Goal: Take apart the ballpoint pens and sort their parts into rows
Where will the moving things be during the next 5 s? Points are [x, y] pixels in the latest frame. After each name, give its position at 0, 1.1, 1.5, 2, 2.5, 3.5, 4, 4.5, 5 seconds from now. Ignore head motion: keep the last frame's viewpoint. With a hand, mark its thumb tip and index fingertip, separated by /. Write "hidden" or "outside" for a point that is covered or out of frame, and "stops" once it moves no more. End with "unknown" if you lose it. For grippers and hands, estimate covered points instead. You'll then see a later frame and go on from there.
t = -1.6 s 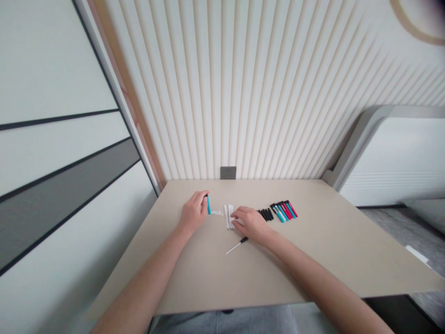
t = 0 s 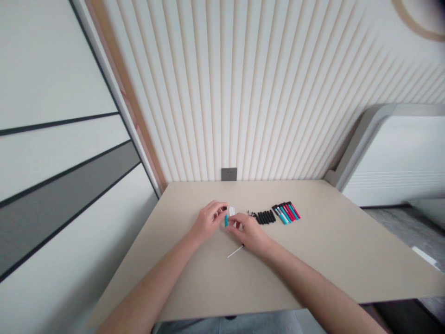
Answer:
teal pen barrel with black end: [227, 219] [239, 202] [300, 199] [297, 207] stops
black pen grip section: [243, 245] [243, 245] [243, 245] [243, 245] [243, 245] [245, 229] [253, 226] [253, 229] [258, 220]
white ink refill: [234, 252] [234, 252] [234, 252] [234, 252] [234, 252] [236, 224] [238, 223] [240, 224] [240, 211]
left hand: [226, 213]/[229, 207] [228, 217]/[233, 206] [234, 234]/[236, 227] [233, 235]/[233, 223] [233, 233]/[234, 226] [231, 225]/[231, 226] [230, 223]/[227, 223] [226, 218]/[227, 219] [226, 216]/[229, 207]
right hand: [229, 228]/[227, 225] [245, 209]/[243, 207] [304, 202]/[303, 203] [302, 209]/[301, 212] [296, 205]/[293, 205] [243, 228]/[236, 225] [248, 225]/[245, 229] [247, 228]/[246, 234] [254, 218]/[254, 225]

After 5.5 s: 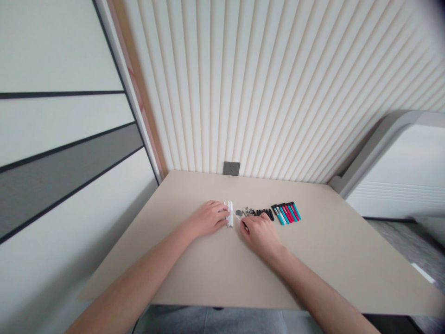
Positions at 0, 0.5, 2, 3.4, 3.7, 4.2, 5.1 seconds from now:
black pen grip section: [245, 226] hidden [240, 226] [245, 216] [246, 215] [239, 228] [240, 226]
left hand: [229, 222]/[231, 217] [229, 221]/[232, 217] [232, 225]/[231, 225] [215, 202]/[212, 207] [215, 205]/[209, 211] [232, 214]/[226, 218] [234, 215]/[233, 214]
right hand: [244, 223]/[246, 230] [238, 227]/[239, 231] [235, 230]/[234, 228] [246, 219]/[241, 216] [247, 218]/[242, 215] [239, 230]/[237, 231] [239, 229]/[238, 230]

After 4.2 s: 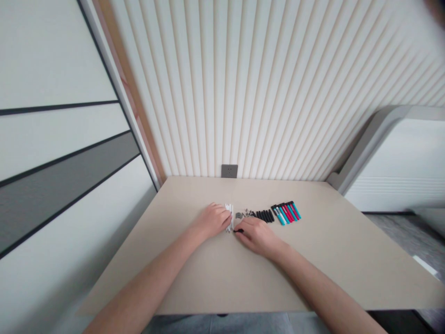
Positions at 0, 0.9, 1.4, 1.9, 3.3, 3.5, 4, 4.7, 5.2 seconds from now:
left hand: [232, 217]/[226, 222] [233, 219]/[233, 217] [232, 224]/[236, 218] [231, 225]/[236, 220] [211, 204]/[216, 201] [198, 199]/[201, 196] [200, 205]/[203, 201] stops
right hand: [239, 234]/[237, 234] [239, 232]/[238, 233] [241, 234]/[237, 232] [243, 233]/[237, 230] [277, 206]/[272, 205] [273, 205]/[267, 204] [259, 213]/[253, 210] [262, 210]/[257, 209] [266, 207]/[261, 205]

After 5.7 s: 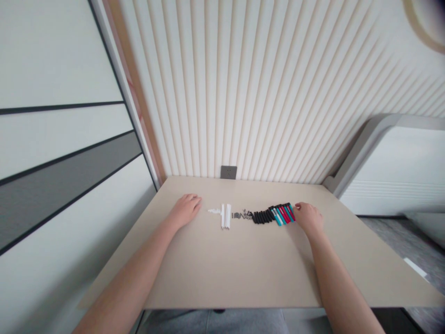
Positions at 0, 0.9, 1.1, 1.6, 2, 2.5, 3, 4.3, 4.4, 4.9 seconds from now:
teal pen barrel with black end: [293, 212] [292, 213] [292, 212] [293, 210] [280, 197] [233, 222] [237, 218] stops
left hand: [200, 204]/[202, 200] [200, 205]/[202, 201] [200, 205]/[203, 201] [200, 205]/[203, 201] [201, 204]/[204, 199] [230, 225]/[232, 220] [228, 223]/[229, 220] [210, 214]/[211, 209] [210, 213]/[211, 210] [212, 207]/[213, 208]
right hand: [297, 208]/[296, 207] [294, 211]/[294, 213] [294, 212]/[293, 213] [297, 211]/[296, 214] [283, 200]/[280, 199] [240, 226]/[234, 223] [245, 222]/[241, 219] stops

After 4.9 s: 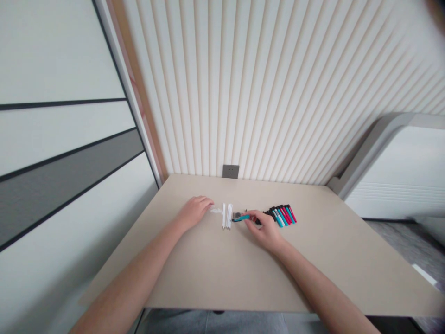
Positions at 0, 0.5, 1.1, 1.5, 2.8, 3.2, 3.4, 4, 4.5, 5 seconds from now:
teal pen barrel with black end: [241, 218] [242, 222] [238, 223] [238, 226] [234, 219] [234, 221] [235, 218] [227, 206] [229, 210] [230, 210]
white ink refill: [231, 215] hidden hidden hidden hidden hidden hidden hidden hidden [238, 221]
left hand: [212, 206]/[214, 206] [229, 219]/[232, 219] [231, 222]/[235, 222] [233, 226]/[237, 224] [227, 220]/[229, 217] [228, 220]/[228, 219] [227, 221]/[229, 217] [219, 209]/[222, 205] [221, 213]/[225, 209] [221, 213]/[225, 209]
right hand: [247, 221]/[243, 216] [247, 223]/[242, 219] [240, 228]/[236, 225] [239, 229]/[235, 227] [244, 222]/[240, 217] [238, 226]/[236, 222] [240, 223]/[237, 220] [239, 231]/[229, 228] [240, 234]/[236, 233] [241, 229]/[245, 231]

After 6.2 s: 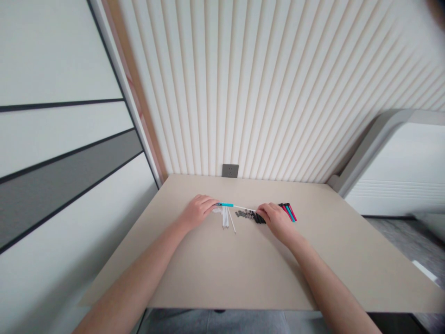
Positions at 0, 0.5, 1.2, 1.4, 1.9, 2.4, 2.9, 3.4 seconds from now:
teal pen barrel with black end: [225, 205] [227, 207] [226, 205] [227, 205] [232, 213] [231, 214] [224, 204] [224, 203]
left hand: [216, 208]/[220, 204] [218, 210]/[222, 206] [218, 209]/[221, 204] [218, 209]/[222, 205] [223, 215]/[227, 211] [225, 217]/[227, 214] [217, 207]/[220, 204] [218, 207]/[219, 204]
right hand: [258, 211]/[258, 214] [259, 210]/[259, 213] [259, 210]/[259, 212] [259, 210]/[259, 213] [249, 215]/[246, 216] [248, 216]/[246, 217] [247, 218]/[244, 214] [232, 229]/[230, 228]

